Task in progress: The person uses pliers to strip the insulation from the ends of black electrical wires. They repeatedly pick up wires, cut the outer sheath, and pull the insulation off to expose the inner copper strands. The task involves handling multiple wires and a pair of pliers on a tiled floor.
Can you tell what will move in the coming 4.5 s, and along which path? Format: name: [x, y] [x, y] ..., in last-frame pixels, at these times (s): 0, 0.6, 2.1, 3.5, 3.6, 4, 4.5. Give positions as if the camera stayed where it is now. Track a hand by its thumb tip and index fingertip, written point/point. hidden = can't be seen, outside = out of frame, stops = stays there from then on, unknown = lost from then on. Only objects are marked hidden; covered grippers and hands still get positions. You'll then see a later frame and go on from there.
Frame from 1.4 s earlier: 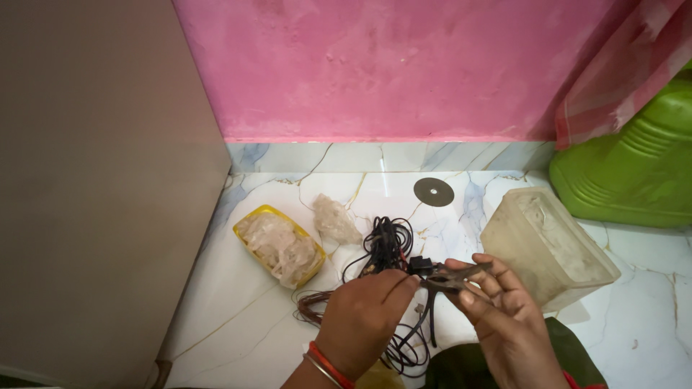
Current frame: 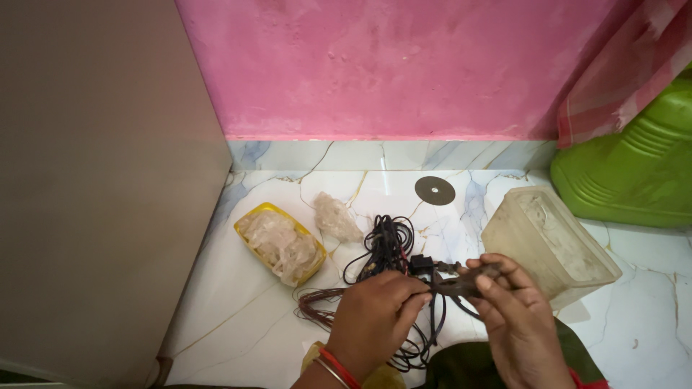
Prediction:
rusty metal pliers: [460, 284] [442, 294] [470, 300] [453, 280] [445, 285] [445, 284] [454, 279]
left hand: [426, 298]/[423, 295] [418, 300]/[418, 292] [439, 314]/[438, 314] [418, 299]/[411, 306] [417, 303]/[412, 305] [414, 303]/[413, 301] [411, 288]/[411, 286]
right hand: [486, 281]/[484, 259] [432, 304]/[460, 277] [481, 272]/[459, 282] [439, 290]/[461, 267] [457, 272]/[466, 260] [471, 275]/[462, 272] [474, 275]/[481, 258]

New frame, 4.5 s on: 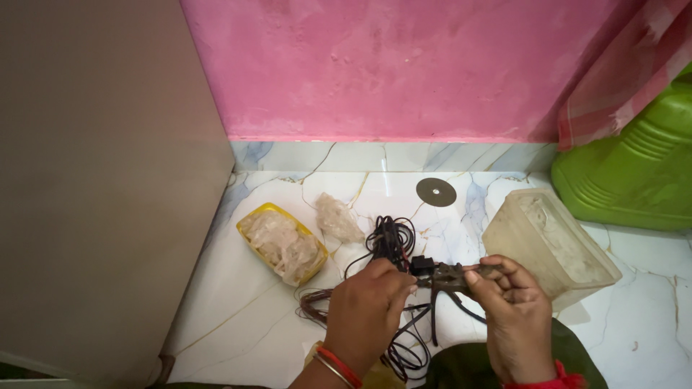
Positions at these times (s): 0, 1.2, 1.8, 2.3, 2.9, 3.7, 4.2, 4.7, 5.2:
rusty metal pliers: [454, 280] [453, 284] [447, 283] [447, 284] [451, 294] [449, 298] [450, 298] [448, 305] [439, 309]
left hand: [412, 288]/[411, 286] [412, 292]/[417, 290] [410, 288]/[411, 286] [408, 285]/[407, 281] [411, 294]/[414, 302] [410, 299]/[412, 295] [412, 300]/[408, 299] [414, 304]/[408, 302] [404, 303]/[398, 305]
right hand: [474, 277]/[481, 260] [467, 282]/[474, 260] [460, 291]/[465, 260] [463, 314]/[457, 264] [466, 315]/[472, 270] [461, 324]/[469, 283] [458, 324]/[461, 276] [446, 325]/[448, 292] [421, 322]/[426, 294]

